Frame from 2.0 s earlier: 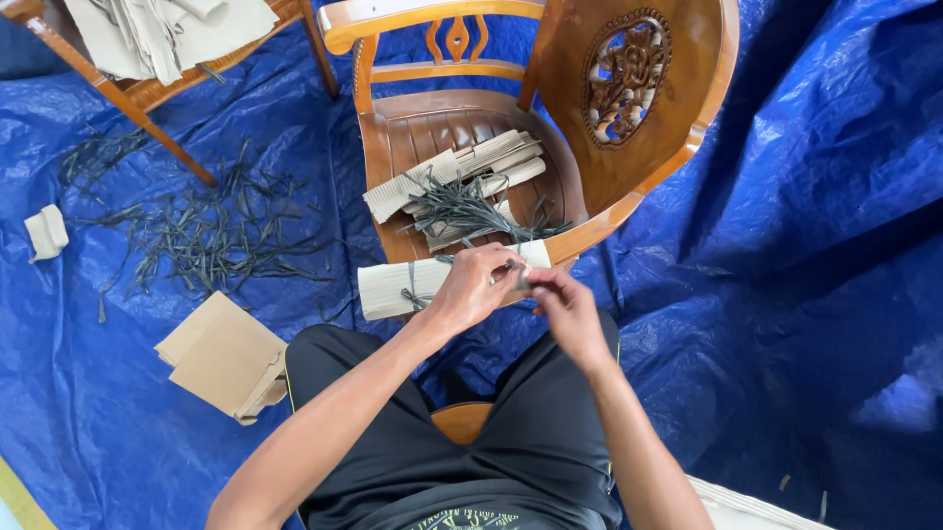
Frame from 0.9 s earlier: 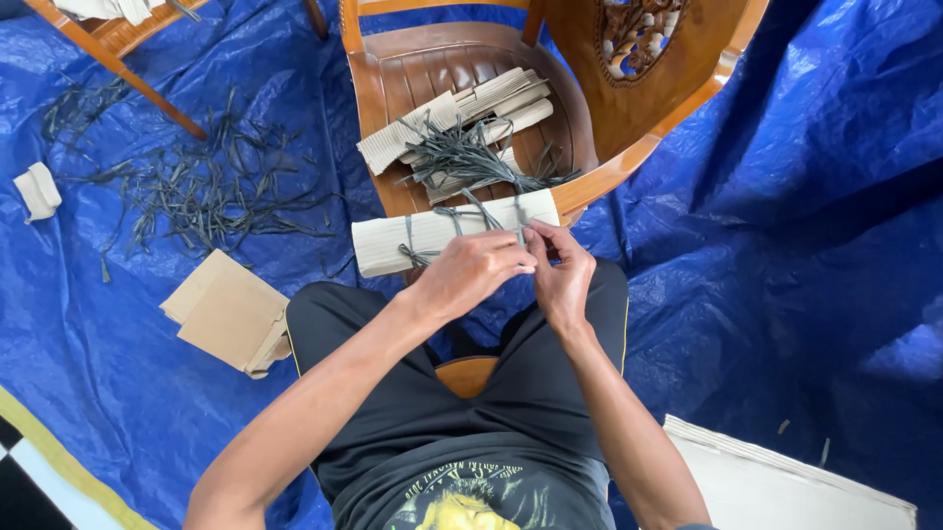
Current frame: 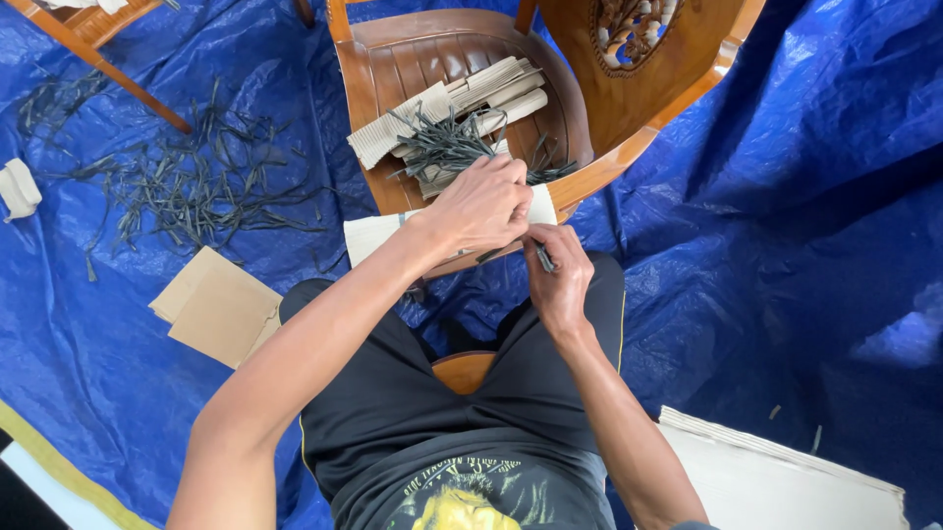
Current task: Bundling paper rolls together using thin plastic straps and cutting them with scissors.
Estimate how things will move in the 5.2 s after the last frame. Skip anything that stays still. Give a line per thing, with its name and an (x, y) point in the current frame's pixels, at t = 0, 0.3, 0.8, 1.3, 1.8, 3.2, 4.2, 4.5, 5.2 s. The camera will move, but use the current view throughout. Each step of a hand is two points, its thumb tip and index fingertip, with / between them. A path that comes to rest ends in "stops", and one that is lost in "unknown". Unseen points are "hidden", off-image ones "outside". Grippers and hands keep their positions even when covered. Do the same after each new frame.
gray plastic strap: (539, 250) (540, 249) (532, 223) (526, 237) (530, 246) (536, 206) (534, 220) (527, 222) (539, 222)
left hand: (519, 218)/(509, 217) (533, 214)/(504, 223) (531, 201)/(524, 198) (524, 190)/(524, 193) (512, 251)/(531, 248) (542, 256)/(539, 243) (534, 237)/(522, 231) (537, 208)/(525, 209) (535, 232)/(533, 210)
right hand: (525, 240)/(528, 232) (529, 235)/(541, 236) (532, 243)/(539, 253) (523, 267)/(524, 271) (572, 234)/(551, 235) (541, 209)/(542, 209) (541, 230)/(540, 224) stops

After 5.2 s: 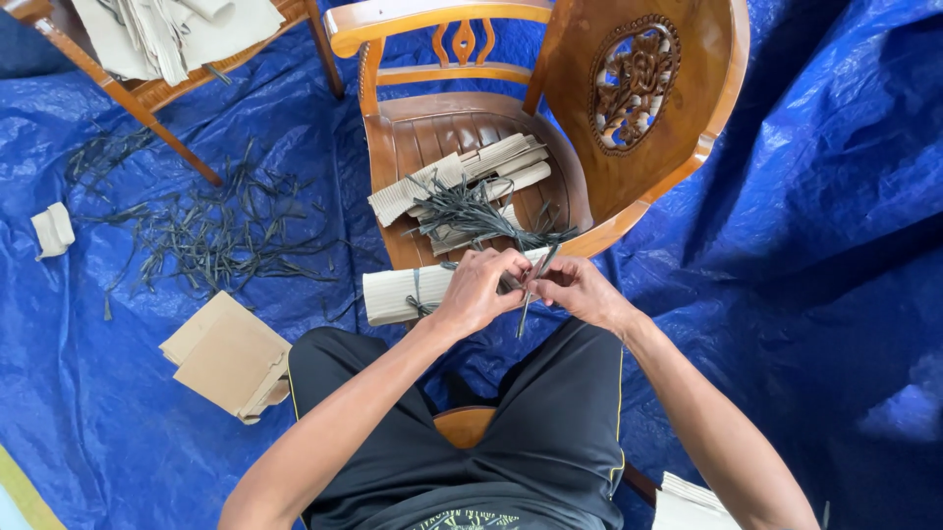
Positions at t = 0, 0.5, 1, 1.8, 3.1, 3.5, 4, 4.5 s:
left hand: (526, 293)/(524, 272) (528, 292)/(525, 274) (519, 281)/(518, 269) (517, 282)/(507, 273) (441, 248)/(432, 260) (417, 231)/(438, 254) (430, 247)/(439, 259) (431, 251)/(431, 261)
right hand: (534, 287)/(529, 290) (534, 293)/(528, 283) (532, 282)/(538, 273) (530, 291)/(538, 291) (564, 199)/(569, 202) (555, 201)/(563, 210) (557, 202)/(563, 216) (564, 207)/(570, 219)

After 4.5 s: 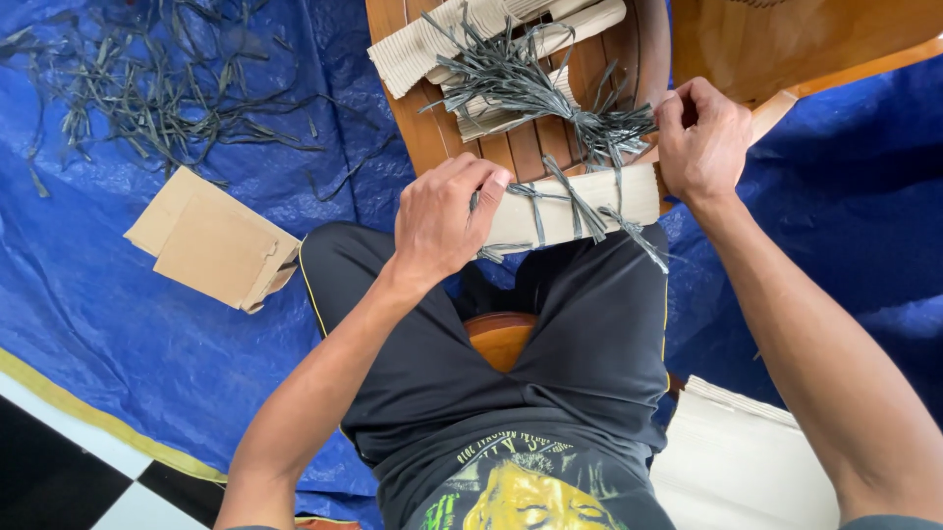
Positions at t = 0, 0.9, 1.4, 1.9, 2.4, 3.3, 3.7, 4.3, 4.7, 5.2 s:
corrugated paper sheet: (435, 41) (435, 41) (435, 41) (435, 41) (435, 41) (435, 41) (435, 41) (435, 41) (453, 13) outside
gray plastic strap: (576, 202) (576, 202) (576, 202) (578, 188) (593, 227) (576, 204) stops
gray plastic strap: (532, 203) (532, 203) (532, 203) (532, 203) (532, 203) (540, 200) (547, 228) (534, 203) stops
left hand: (504, 174)/(495, 181) (480, 161)/(486, 166) (424, 55)/(420, 39) (563, 180)/(572, 169) (579, 205)/(578, 199) (540, 187)/(534, 181) (537, 217)/(541, 210) (450, 55)/(452, 38) (399, 88)/(400, 40) outside
right hand: (670, 91)/(670, 108) (653, 102)/(658, 115) (660, 93)/(670, 110) (668, 87)/(669, 97) (670, 81)/(670, 94) (669, 79)/(669, 90) (665, 78)/(667, 93) (647, 82)/(651, 95) stops

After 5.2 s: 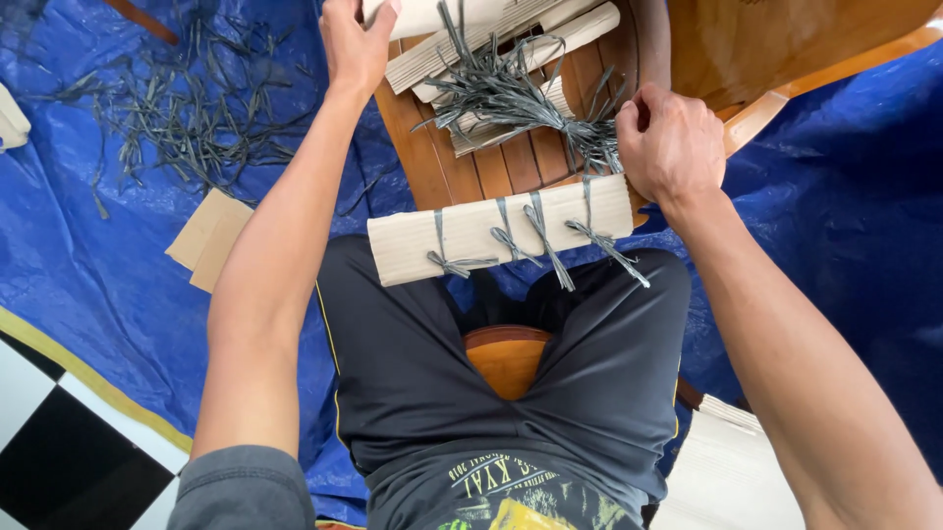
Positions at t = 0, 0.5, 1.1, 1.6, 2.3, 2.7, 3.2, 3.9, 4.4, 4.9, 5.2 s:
corrugated paper sheet: (435, 12) (390, 18) (635, 92) (746, 206) (741, 172) (722, 177) (698, 168) (683, 150) (677, 159) (677, 189) (670, 192)
bundle of gray plastic straps: (528, 103) (528, 103) (528, 103) (528, 103) (528, 103) (528, 103) (528, 103) (528, 103) (528, 103) (528, 103) (539, 125)
left hand: (392, 4)/(372, 6) outside (496, 73)/(502, 49) (603, 185)/(612, 143) (692, 194)/(689, 127) (689, 181)/(681, 136) (679, 191)/(676, 128) (664, 177)/(669, 147) (675, 169)/(671, 155) (686, 191)/(655, 169) (525, 124)/(541, 109)
right hand: (631, 106)/(638, 115) (638, 99)/(644, 107) (673, 88)/(654, 90) (764, 136)/(720, 144) (747, 154)/(710, 155) (752, 154)/(750, 155) (710, 89)/(706, 100) (711, 103)/(706, 111) (713, 111)/(707, 119) (723, 123)/(722, 134) (722, 122)/(718, 132)

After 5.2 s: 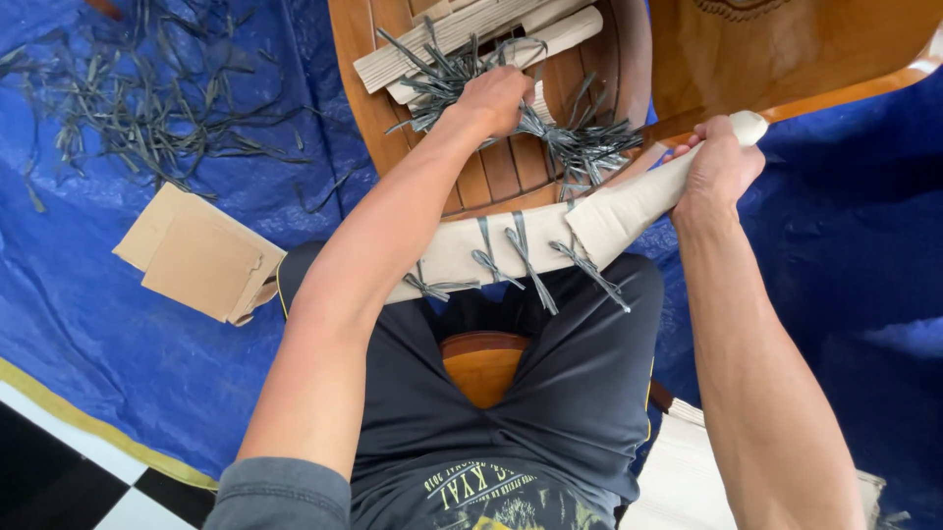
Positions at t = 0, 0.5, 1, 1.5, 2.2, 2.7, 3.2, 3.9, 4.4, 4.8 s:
corrugated paper sheet: (656, 191) (646, 191) (636, 182) (655, 173) stops
bundle of gray plastic straps: (523, 118) (521, 118) (533, 106) (577, 43) (575, 71) (578, 72) (542, 75) (537, 31) (530, 61) (521, 74)
left hand: (509, 116)/(525, 101) (507, 164)/(519, 164) (513, 122)/(522, 121) (542, 77)/(535, 33) (544, 76)/(544, 57) (538, 82)/(541, 63) (527, 75)/(527, 59) (513, 55)/(500, 31) (518, 97)/(520, 43) (520, 107)/(520, 51)
right hand: (709, 121)/(704, 131) (700, 122)/(709, 126) (715, 116)/(737, 146) (604, 53)/(605, 52) (563, 65)/(577, 35) (577, 60)/(570, 66) (573, 58)/(571, 69) (575, 59)/(592, 62) (561, 70)/(573, 59) (561, 73)/(569, 60)

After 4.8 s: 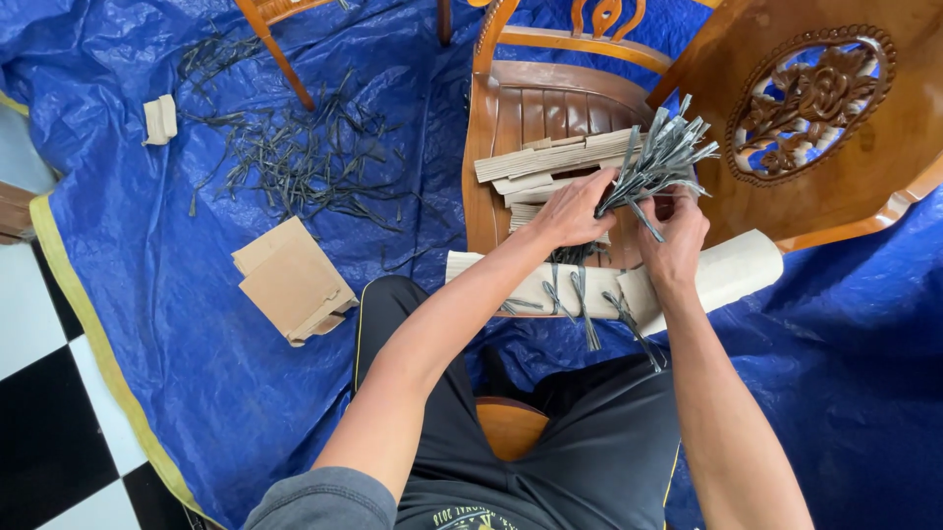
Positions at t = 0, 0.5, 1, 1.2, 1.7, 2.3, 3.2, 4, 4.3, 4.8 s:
bundle of gray plastic straps: (626, 183) (632, 174) (635, 173) (630, 164) (621, 150) (634, 168) stops
left hand: (609, 214)/(619, 177) (614, 207)/(617, 167) (617, 202)/(619, 166) (619, 191)/(616, 159) (618, 170)/(610, 149) (611, 196)/(616, 159) (604, 199)/(607, 165) (603, 198)/(602, 163) (599, 198)/(599, 161) (601, 202)/(600, 172)
right hand: (648, 195)/(655, 189) (656, 189)/(663, 188) (648, 192)/(653, 192) (659, 183)/(657, 191) (665, 177)/(659, 185) (664, 181)/(663, 184) (658, 179)/(649, 192) (676, 184)/(670, 182) (656, 182)/(656, 192) (675, 185)/(669, 185)

